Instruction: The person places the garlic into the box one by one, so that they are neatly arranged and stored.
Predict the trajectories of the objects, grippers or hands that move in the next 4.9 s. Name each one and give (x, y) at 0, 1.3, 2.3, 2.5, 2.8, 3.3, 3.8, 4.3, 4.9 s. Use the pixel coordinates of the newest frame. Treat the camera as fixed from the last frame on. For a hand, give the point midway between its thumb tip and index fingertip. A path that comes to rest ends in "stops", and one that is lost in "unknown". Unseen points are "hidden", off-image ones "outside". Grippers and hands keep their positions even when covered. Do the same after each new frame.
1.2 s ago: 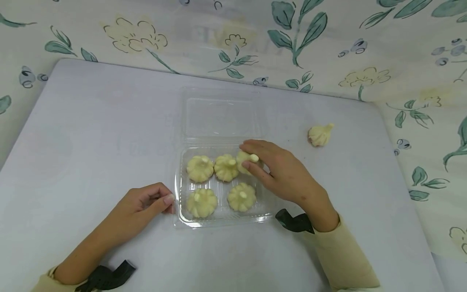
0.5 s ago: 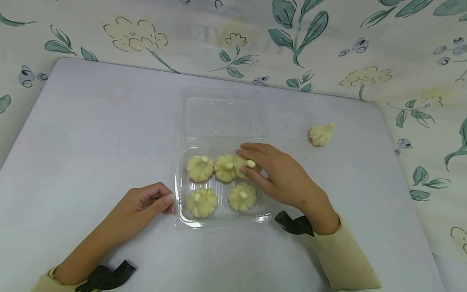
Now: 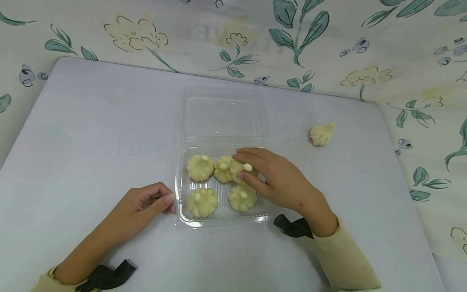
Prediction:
garlic bulb: (242, 170) (244, 168) (243, 170) (242, 171) (242, 172) (240, 174) (239, 175) (238, 176) (236, 177)

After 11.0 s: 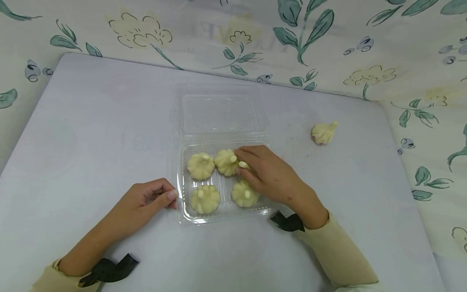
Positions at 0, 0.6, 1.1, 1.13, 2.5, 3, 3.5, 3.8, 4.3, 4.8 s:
garlic bulb: (245, 167) (248, 167) (255, 166) (255, 166) (259, 166) stops
garlic bulb: (323, 134) (323, 134) (323, 134) (323, 134) (323, 134) (324, 134) (313, 142) (312, 142) (307, 140) (300, 140)
right hand: (231, 162) (233, 162) (238, 160) (239, 159) (318, 120) (317, 124) (309, 131) (308, 133) (304, 132) (292, 137)

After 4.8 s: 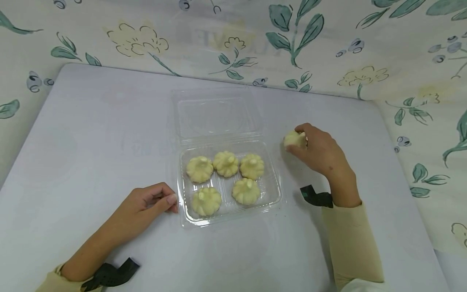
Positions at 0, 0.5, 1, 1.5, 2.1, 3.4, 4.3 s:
garlic bulb: (295, 141) (285, 145) (283, 145) (285, 145) (283, 145) (265, 172) (268, 171)
clear plastic clamshell box: (228, 182) (228, 182) (228, 182) (228, 182) (228, 182) (216, 184) (217, 184)
right hand: (287, 139) (278, 142) (276, 144) (278, 143) (277, 143) (253, 157) (267, 167)

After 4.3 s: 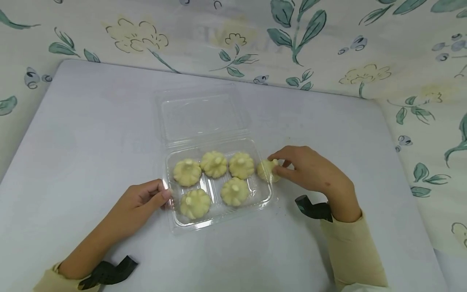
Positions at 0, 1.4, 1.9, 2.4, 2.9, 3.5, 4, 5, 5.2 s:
garlic bulb: (269, 170) (277, 152) (238, 165) (211, 189) (219, 196) stops
right hand: (267, 166) (276, 150) (240, 165) (212, 189) (215, 194) (223, 184) (258, 127) (252, 123) (255, 123)

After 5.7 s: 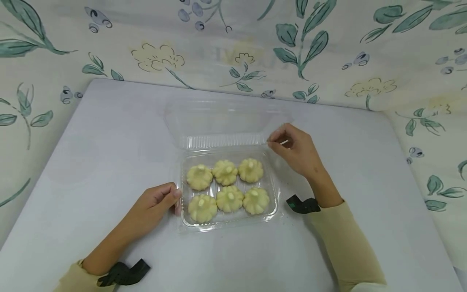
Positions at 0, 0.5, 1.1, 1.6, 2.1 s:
right hand: (266, 142) (270, 151) (271, 162) (278, 173) (276, 201)

